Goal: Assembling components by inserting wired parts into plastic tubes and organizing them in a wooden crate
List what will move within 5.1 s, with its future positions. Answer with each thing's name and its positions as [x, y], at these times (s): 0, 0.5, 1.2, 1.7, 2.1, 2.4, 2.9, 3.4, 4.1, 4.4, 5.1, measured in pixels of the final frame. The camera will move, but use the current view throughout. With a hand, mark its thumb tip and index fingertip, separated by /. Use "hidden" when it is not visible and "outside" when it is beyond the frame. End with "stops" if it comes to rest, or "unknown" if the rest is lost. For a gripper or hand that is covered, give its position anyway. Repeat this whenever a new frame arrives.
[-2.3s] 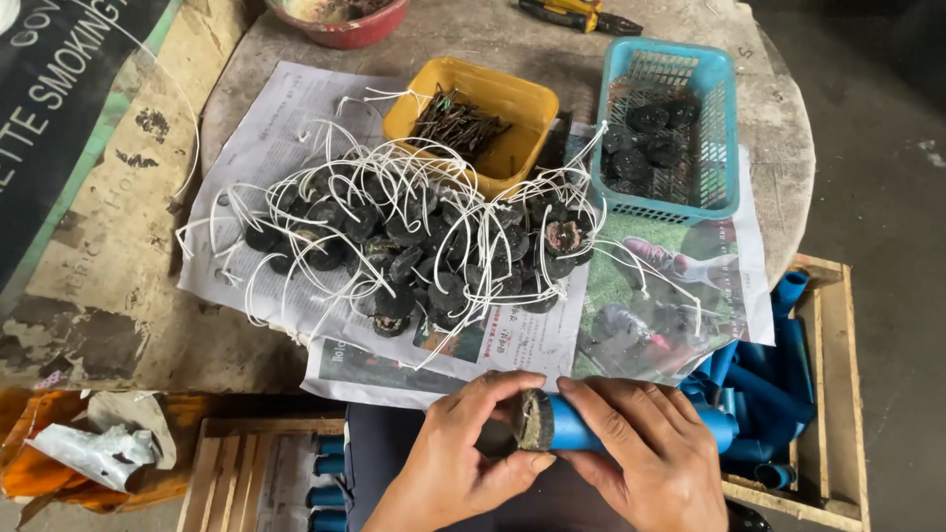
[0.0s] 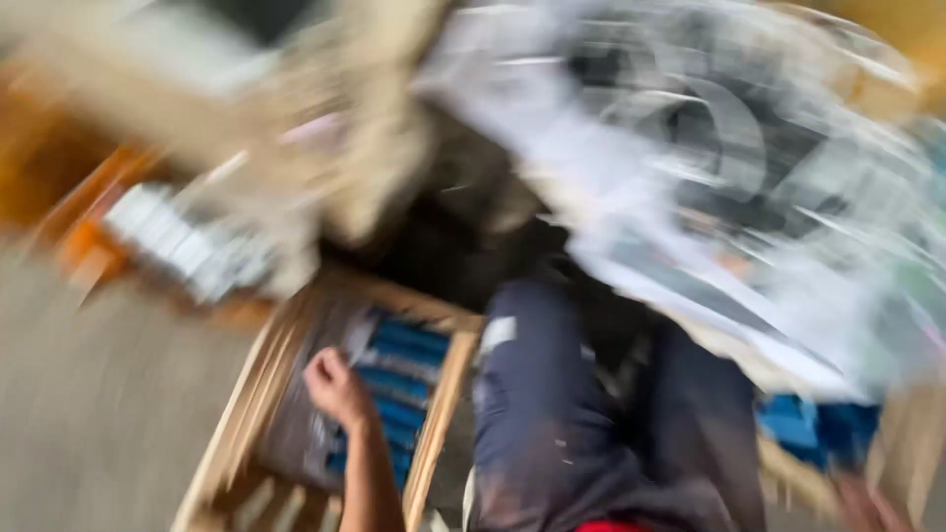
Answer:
blue plastic tube: hidden [823, 439] [824, 407] [905, 455] outside outside outside outside outside stops
black disc with white string: hidden hidden hidden hidden hidden hidden hidden [923, 39] outside outside outside
left hand: [332, 351]/[338, 350] [789, 354]/[769, 345] outside outside outside outside [872, 237]/[866, 234] [945, 64]/[918, 54] outside outside outside
right hand: [833, 472]/[833, 454] [784, 482]/[776, 467] [770, 406]/[777, 413] [876, 469]/[901, 473] unknown

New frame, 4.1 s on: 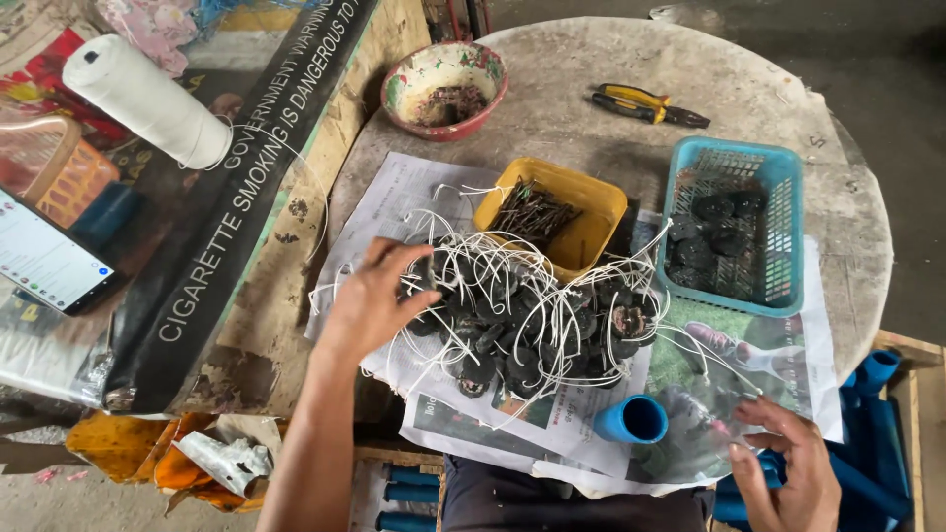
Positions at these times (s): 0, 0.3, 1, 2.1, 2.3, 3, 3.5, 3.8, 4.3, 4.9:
black disc with white string: [420, 272] [410, 233] [649, 339] [601, 332] [604, 340] [583, 369] [581, 379] [639, 404] [618, 398] [619, 408]
left hand: [438, 296]/[427, 248] [417, 268]/[417, 210] [635, 373]/[650, 300] [623, 393]/[627, 285] [622, 396]/[629, 295] [587, 400]/[597, 328] [586, 416]/[598, 343] [638, 438]/[656, 361] [619, 428]/[631, 361] [616, 437]/[623, 374]
right hand: [737, 440]/[761, 399] [752, 421]/[761, 378] [687, 369]/[680, 325] [679, 414]/[666, 402] [656, 425]/[651, 413] [656, 427]/[642, 395] [648, 426]/[658, 396] [643, 418]/[676, 417] [633, 423]/[645, 423] [622, 438]/[647, 399]

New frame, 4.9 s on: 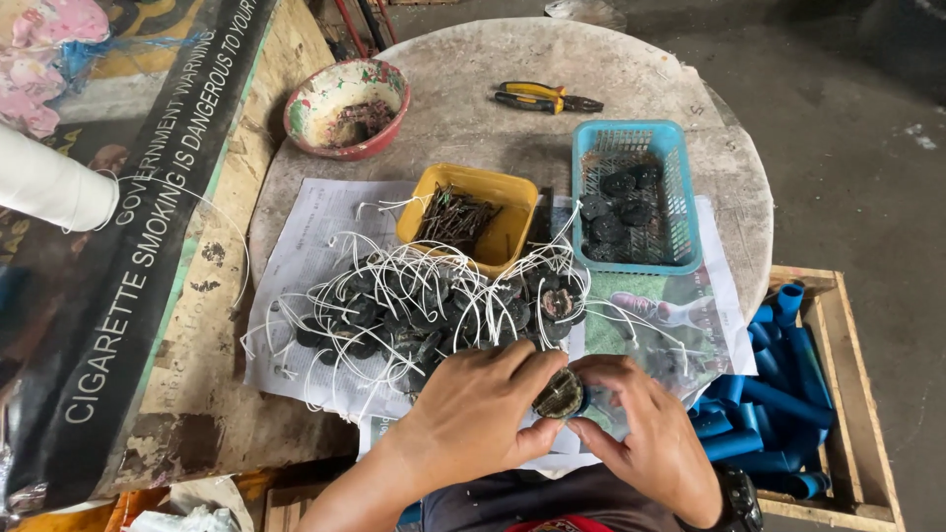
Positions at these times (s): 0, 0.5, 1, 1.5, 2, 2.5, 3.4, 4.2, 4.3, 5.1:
blue plastic tube: [581, 399] [607, 377] [627, 361] [620, 365] [605, 364] [581, 432] [613, 431] [574, 415] [575, 417] [582, 409]
black disc with white string: [557, 395] [573, 399] [687, 307] [678, 318] [662, 339] hidden hidden [559, 404] [564, 405] [565, 419]
left hand: [560, 423]/[556, 361] [581, 429]/[573, 363] [536, 403]/[526, 349] [572, 400]/[559, 374] [545, 367]/[538, 361] [577, 400]/[561, 411] [598, 410]/[588, 411] [497, 193]/[491, 196] [493, 193]/[491, 194] [452, 218]/[448, 213]
right hand: [566, 423]/[582, 380] [574, 426]/[585, 377] [689, 334]/[693, 328] [681, 341]/[675, 342] [667, 357]/[658, 365] [581, 461]/[610, 399] [613, 425]/[606, 415] [601, 418]/[610, 436] [601, 417]/[609, 438] [617, 389]/[618, 401]

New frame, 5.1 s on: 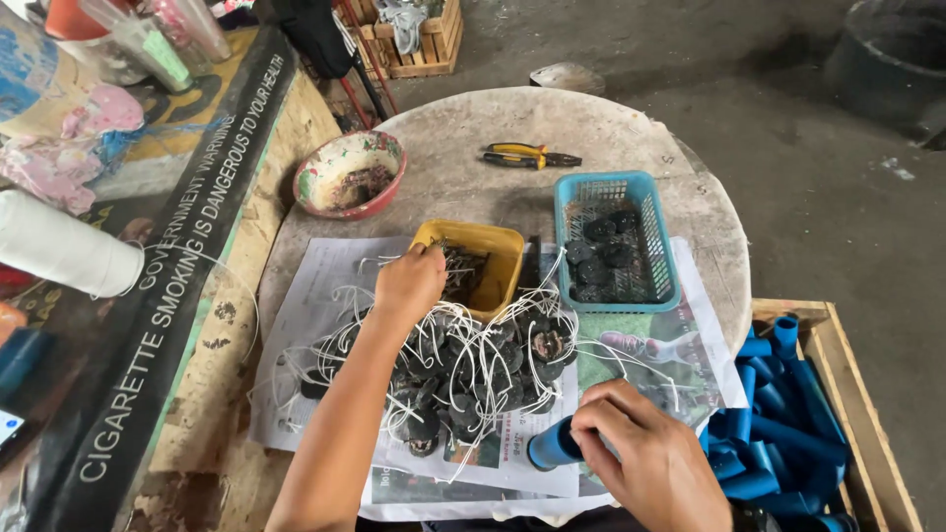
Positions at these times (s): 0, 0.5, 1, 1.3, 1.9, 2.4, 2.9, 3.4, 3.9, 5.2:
left hand: [438, 270]/[435, 265] [517, 414]/[497, 429] [523, 434]/[513, 456] [536, 437]/[520, 458] [535, 437]/[521, 458] [526, 441]/[520, 457] [530, 440]/[524, 454] stops

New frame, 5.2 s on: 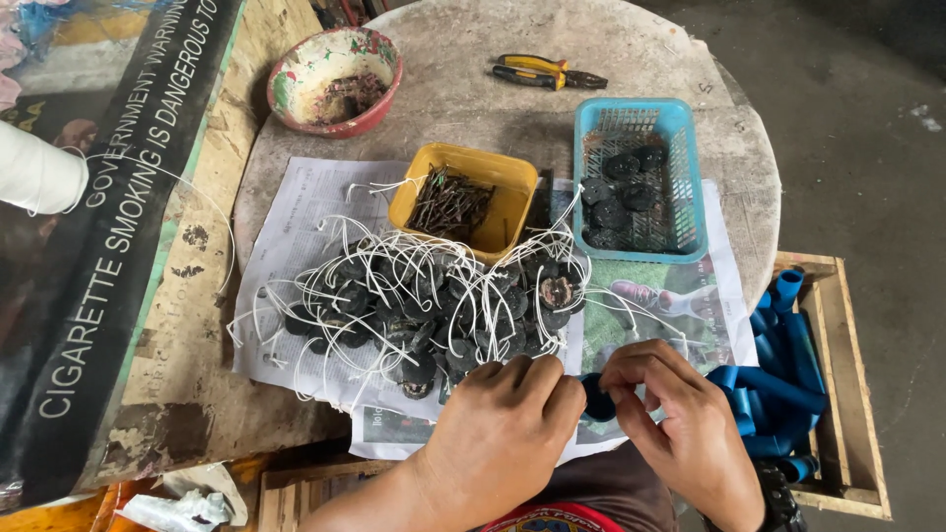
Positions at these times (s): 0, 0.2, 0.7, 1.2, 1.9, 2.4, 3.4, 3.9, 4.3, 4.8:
blue plastic tube: [596, 398] [592, 397] [577, 403] [560, 395] [558, 388] [546, 383] [550, 388] [558, 396] [560, 407] [570, 404]
rusty nail: hidden hidden hidden [548, 384] [542, 381] [532, 379] [537, 384] [561, 402] [565, 418] [569, 403]
left hand: [556, 397]/[552, 416] [583, 398]/[552, 410] [571, 384]/[544, 390] [538, 368]/[522, 380] [515, 359]/[505, 380] [502, 355]/[500, 387] [503, 392]/[511, 438] [542, 430]/[540, 465] [539, 442]/[530, 459] [536, 384]/[529, 418]
right hand: [620, 389]/[607, 388] [616, 386]/[605, 387] [585, 387]/[580, 389] [579, 383]/[577, 390] [547, 408]/[560, 379] [541, 400]/[553, 374] [544, 408]/[564, 357] [547, 424]/[567, 363] [559, 434]/[563, 372] [602, 404]/[598, 405]

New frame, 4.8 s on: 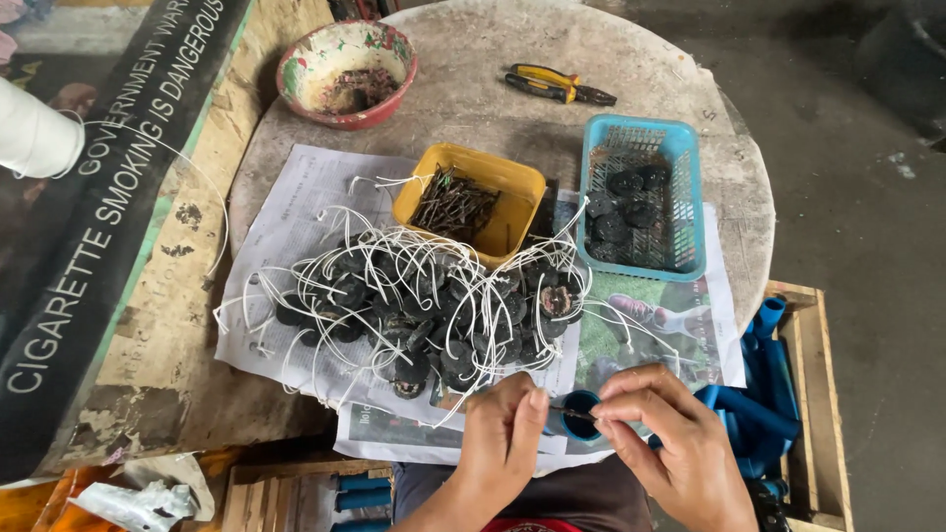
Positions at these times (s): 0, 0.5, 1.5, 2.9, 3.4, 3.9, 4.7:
blue plastic tube: [573, 415] [581, 422] [560, 435] [555, 415] [541, 421] [580, 401] [579, 393]
black disc with white string: hidden hidden hidden hidden [525, 383] [508, 405] [531, 403]
rusty nail: [572, 414] [584, 425] [558, 428] [557, 427] [560, 446] [646, 390] hidden
left hand: [541, 393]/[529, 427] [555, 391]/[538, 416] [537, 395]/[526, 413] [535, 406]/[528, 421] [524, 415]/[517, 430] [497, 421]/[502, 388] [560, 433]/[537, 372]
right hand: [606, 418]/[601, 418] [611, 434]/[602, 429] [580, 444]/[564, 415] [561, 440]/[563, 416] [545, 464]/[550, 410] [624, 413]/[629, 378] [623, 432]/[652, 385]

